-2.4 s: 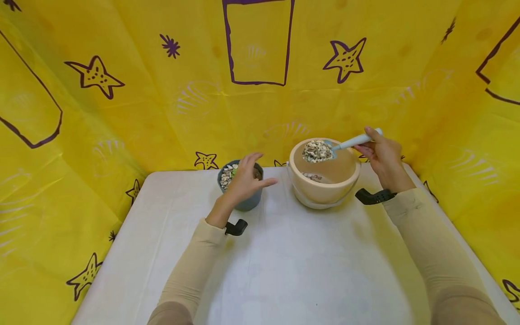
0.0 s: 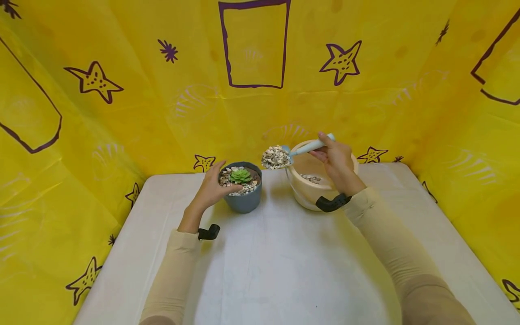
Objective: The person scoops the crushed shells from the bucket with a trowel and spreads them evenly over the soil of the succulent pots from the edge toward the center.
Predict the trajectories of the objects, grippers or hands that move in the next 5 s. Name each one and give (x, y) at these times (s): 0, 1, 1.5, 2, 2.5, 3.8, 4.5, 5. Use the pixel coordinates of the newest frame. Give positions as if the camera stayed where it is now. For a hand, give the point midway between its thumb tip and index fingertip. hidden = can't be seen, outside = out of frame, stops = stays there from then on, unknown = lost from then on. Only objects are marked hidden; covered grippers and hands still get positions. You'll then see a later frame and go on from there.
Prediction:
light blue trowel: (295, 152) (282, 157) (279, 160) (278, 161) (276, 162) (274, 162) (272, 163) (268, 164)
left hand: (230, 173) (227, 179) (229, 183) (227, 184) (228, 185) (230, 183) (233, 188) (233, 186)
right hand: (317, 133) (302, 139) (298, 141) (296, 142) (294, 143) (292, 143) (288, 144) (283, 145)

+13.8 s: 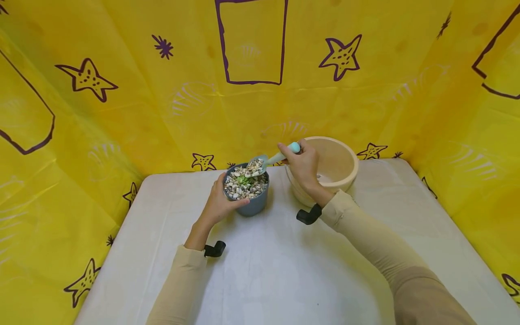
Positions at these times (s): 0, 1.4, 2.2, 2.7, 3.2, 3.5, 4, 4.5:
light blue trowel: (270, 162) (281, 165) (285, 163) (290, 157) (304, 147) (314, 140) (330, 138) (330, 148)
right hand: (282, 148) (290, 154) (295, 150) (302, 145) (323, 131) (335, 122) (350, 117) (345, 125)

